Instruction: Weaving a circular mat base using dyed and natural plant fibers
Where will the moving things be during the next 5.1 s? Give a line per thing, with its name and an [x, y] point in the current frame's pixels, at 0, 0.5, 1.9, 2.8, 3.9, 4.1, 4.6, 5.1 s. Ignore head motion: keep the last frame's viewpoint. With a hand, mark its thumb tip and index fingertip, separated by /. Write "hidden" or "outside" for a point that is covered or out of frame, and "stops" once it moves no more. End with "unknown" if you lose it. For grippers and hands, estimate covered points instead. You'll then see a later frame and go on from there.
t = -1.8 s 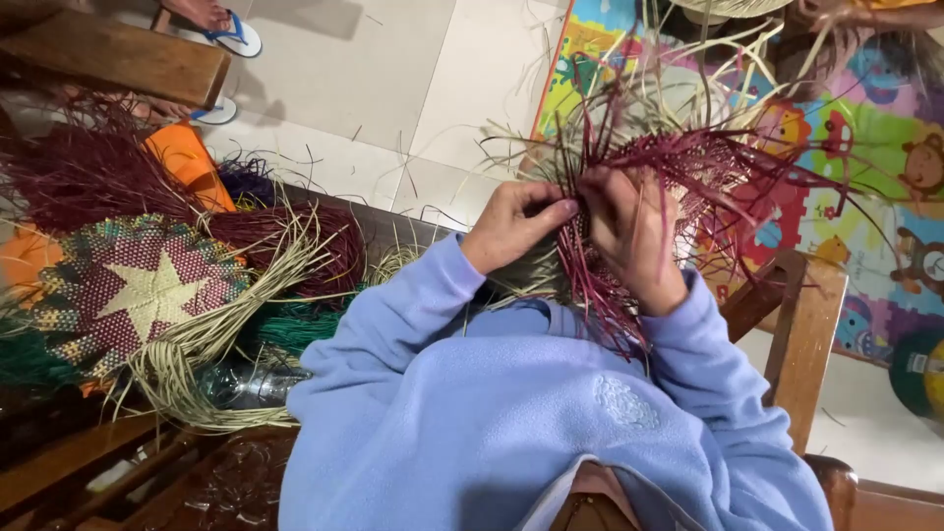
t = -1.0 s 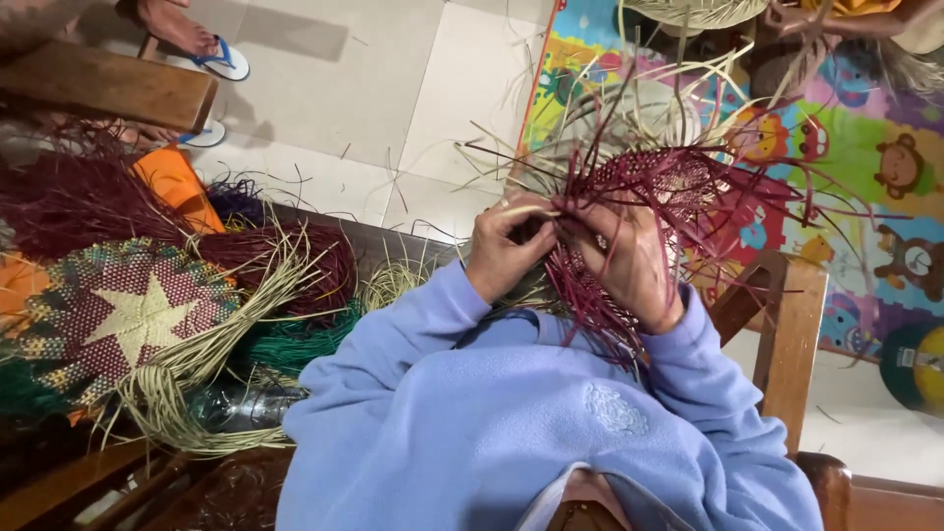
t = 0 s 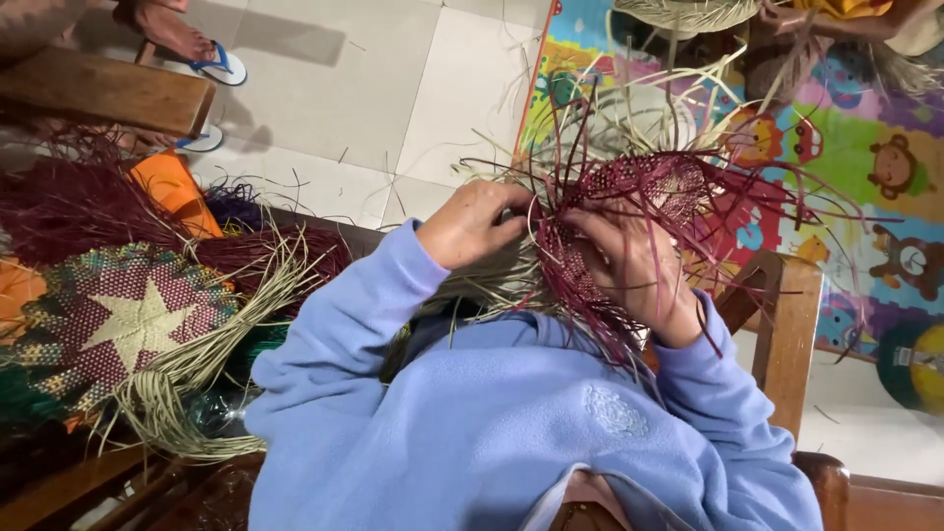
right hand: [576, 240]/[565, 213] [559, 235]/[544, 215] [554, 225]/[539, 212] [539, 238]/[537, 221] [549, 241]/[546, 222] [565, 234]/[552, 210] [559, 224]/[551, 201] [557, 214]/[548, 200]

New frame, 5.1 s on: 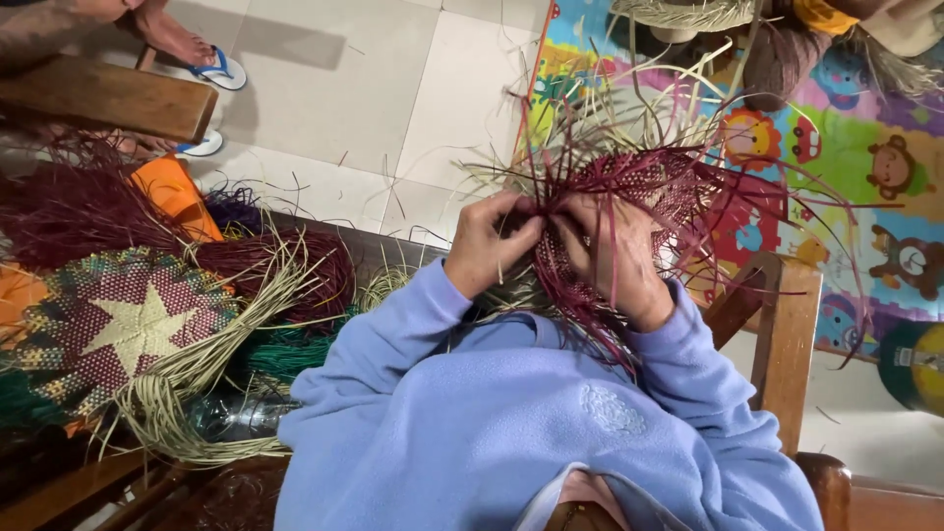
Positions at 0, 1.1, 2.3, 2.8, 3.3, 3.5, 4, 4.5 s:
left hand: [541, 222]/[536, 210] [536, 210]/[539, 215] [552, 226]/[552, 216] [557, 219]/[549, 215] [536, 216]/[534, 211] [533, 222]/[533, 218] [540, 225]/[537, 217] [539, 212]/[531, 190]
right hand: [556, 216]/[547, 202] [556, 247]/[550, 227] [564, 223]/[560, 208] [510, 292]/[499, 289] [566, 226]/[581, 223] [572, 244]/[570, 216] [542, 214]/[542, 195] [544, 208]/[545, 207]

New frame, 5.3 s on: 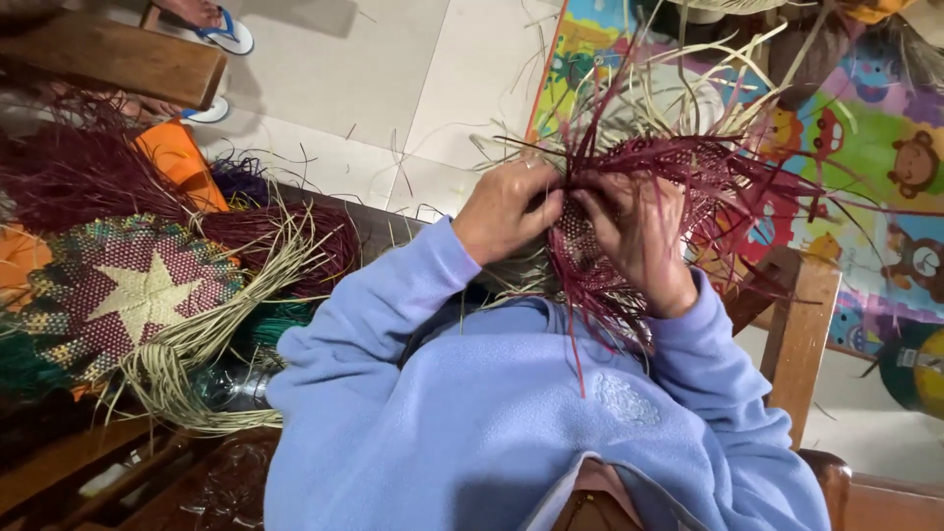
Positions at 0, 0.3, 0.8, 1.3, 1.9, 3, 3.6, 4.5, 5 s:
left hand: [565, 196]/[552, 193] [561, 198]/[561, 191] [569, 201]/[563, 196] [567, 192]/[565, 193] [573, 197]/[569, 195] [573, 199]/[571, 185] [580, 195]/[581, 181] [562, 195]/[560, 193] [554, 189]/[565, 189]
right hand: [584, 196]/[592, 191] [573, 198]/[579, 181] [581, 184]/[578, 180] [579, 189]/[585, 177] [586, 185]/[583, 178] [585, 209]/[591, 192] [512, 296]/[506, 287] [580, 208]/[569, 195] [579, 186]/[573, 179]

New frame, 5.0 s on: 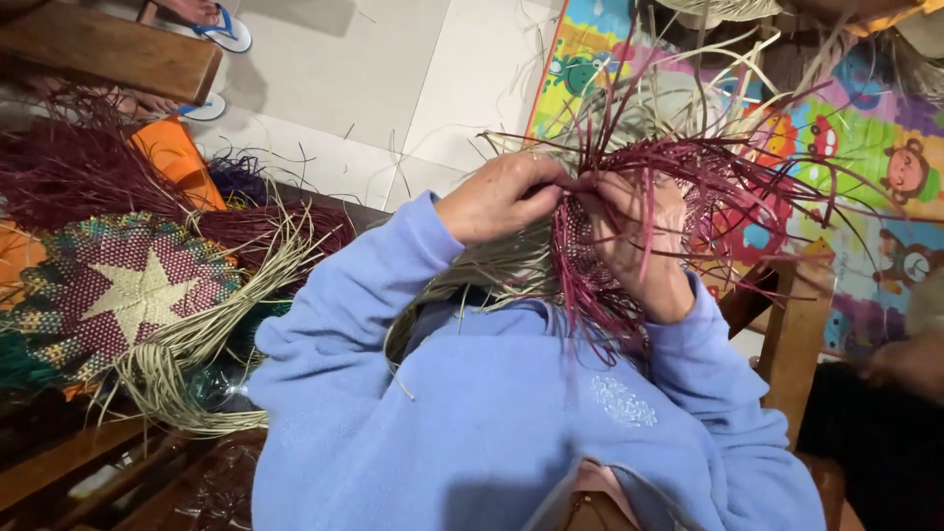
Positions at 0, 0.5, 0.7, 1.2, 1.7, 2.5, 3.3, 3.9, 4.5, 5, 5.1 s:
unfinished maroon and natural woven mat: [637, 214] [642, 213] [641, 211] [626, 196] [621, 198] [626, 211] [630, 207] [640, 211] [638, 204] [648, 204] [639, 203]
left hand: [559, 193]/[570, 193] [567, 186]/[570, 185] [563, 191]/[562, 189] [529, 191]/[521, 184] [543, 207]/[540, 200] [546, 226]/[545, 218] [550, 226]/[535, 222] [548, 215]/[552, 208] [548, 206]/[548, 205] [571, 228]/[562, 205] [555, 229]/[543, 220]
right hand: [584, 190]/[579, 183] [574, 204]/[572, 187] [586, 210]/[577, 187] [548, 203]/[536, 177] [559, 211]/[557, 196] [537, 224]/[532, 211] [565, 228]/[554, 222] [563, 211]/[553, 196] [576, 242]/[560, 215] [563, 261]/[569, 232] [555, 260]/[567, 234]

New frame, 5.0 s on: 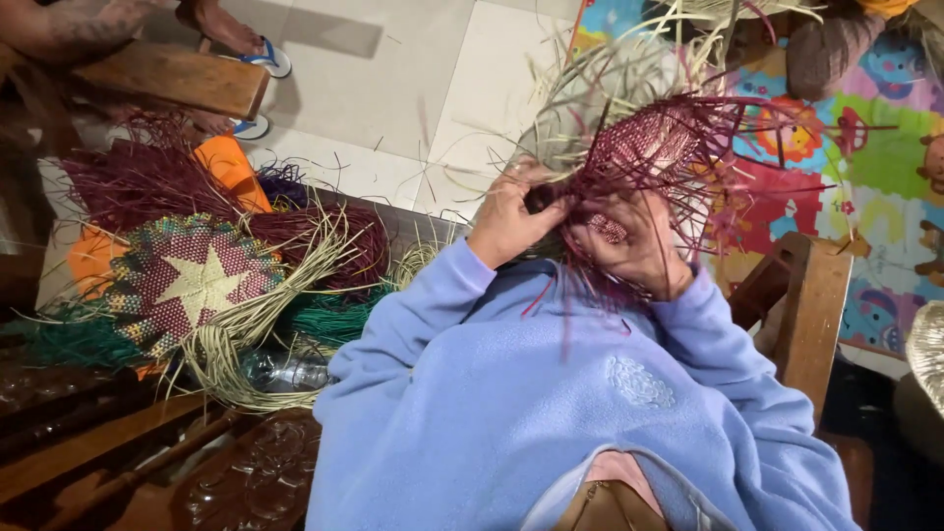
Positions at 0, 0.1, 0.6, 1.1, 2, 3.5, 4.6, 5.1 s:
left hand: [576, 199]/[568, 180] [562, 202]/[552, 196] [457, 184]/[447, 185] [546, 198]/[538, 188] [575, 184]/[566, 172] [547, 183]/[554, 169] [560, 187]/[559, 182] [547, 178]/[554, 174]
right hand: [570, 229]/[574, 203] [563, 229]/[572, 204] [559, 226]/[567, 214] [556, 224]/[560, 210] [585, 192]/[578, 175] [629, 210]/[625, 189] [584, 182]/[572, 167] [578, 177]/[571, 165]

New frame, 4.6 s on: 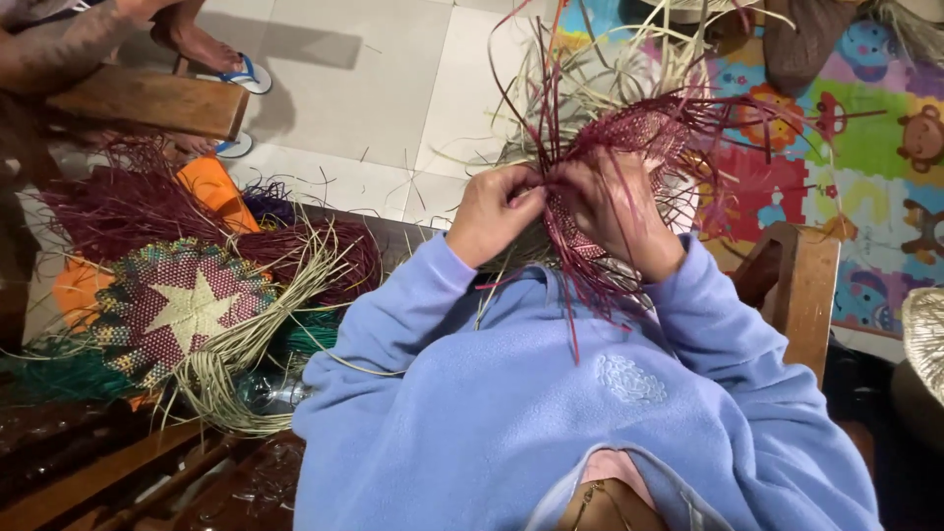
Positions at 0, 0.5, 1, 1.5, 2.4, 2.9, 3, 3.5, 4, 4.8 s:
unfinished maroon and natural woven mat: [619, 184] [614, 178] [614, 174] [620, 176] [638, 169] [642, 164] [641, 165] [636, 169] [641, 161] [642, 157]
left hand: [544, 194]/[543, 189] [530, 188]/[537, 183] [539, 178]/[544, 176] [547, 188]/[539, 180] [555, 186]/[552, 181] [555, 185]/[555, 176] [549, 189]/[546, 175] [551, 185]/[544, 188] [555, 174]/[541, 202] [548, 180]/[539, 187]
right hand: [567, 188]/[554, 175] [560, 184]/[552, 173] [571, 188]/[554, 170] [556, 183]/[560, 178] [567, 176]/[566, 170] [578, 174]/[582, 180] [580, 181]/[585, 186] [571, 176]/[563, 170] [575, 201]/[572, 193] [592, 222]/[583, 237]

